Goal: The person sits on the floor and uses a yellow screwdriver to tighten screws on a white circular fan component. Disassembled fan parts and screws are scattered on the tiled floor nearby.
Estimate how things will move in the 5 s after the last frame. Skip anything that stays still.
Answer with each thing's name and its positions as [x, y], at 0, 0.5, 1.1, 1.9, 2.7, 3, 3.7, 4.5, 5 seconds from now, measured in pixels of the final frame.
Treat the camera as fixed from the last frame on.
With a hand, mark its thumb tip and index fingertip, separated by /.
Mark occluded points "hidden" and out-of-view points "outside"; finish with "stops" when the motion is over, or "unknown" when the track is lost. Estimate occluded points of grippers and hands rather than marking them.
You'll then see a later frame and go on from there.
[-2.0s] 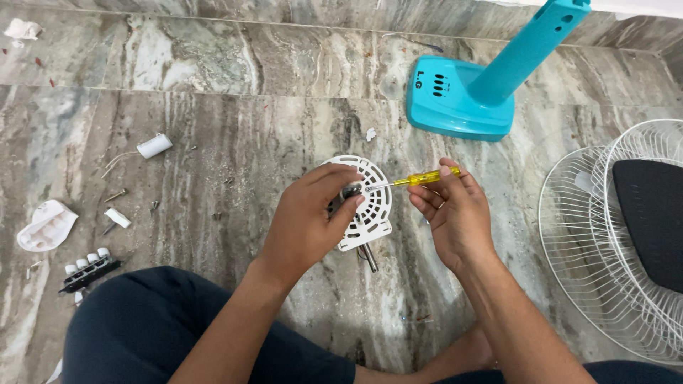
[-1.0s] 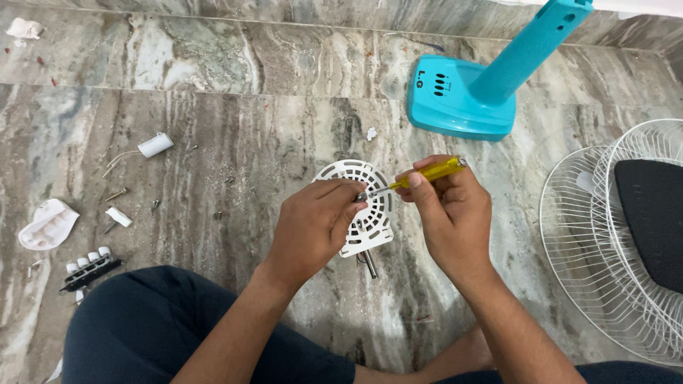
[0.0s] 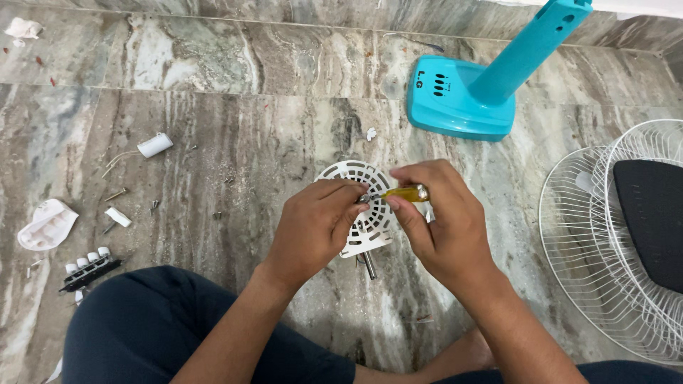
right hand: [393, 199]/[400, 169] [397, 195]/[413, 149] [403, 194]/[403, 164] [416, 192]/[419, 173] [413, 190]/[421, 173] [421, 186]/[420, 166] [411, 196]/[417, 175] [423, 181]/[420, 155] [414, 186]/[417, 161]

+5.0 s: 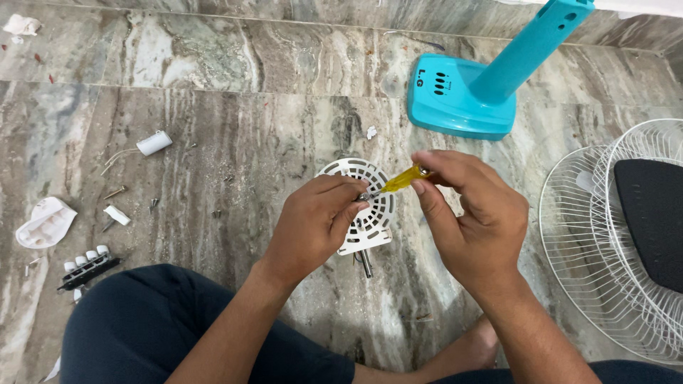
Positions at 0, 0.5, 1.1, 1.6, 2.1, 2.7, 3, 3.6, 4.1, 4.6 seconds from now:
right hand: [416, 183]/[420, 159] [420, 179]/[417, 158] [420, 185]/[423, 164] [436, 171]/[430, 147] [427, 181]/[426, 156] [414, 191]/[418, 169] [416, 188]/[413, 172] [413, 193]/[419, 170] [407, 196]/[412, 172] [408, 194]/[411, 168]

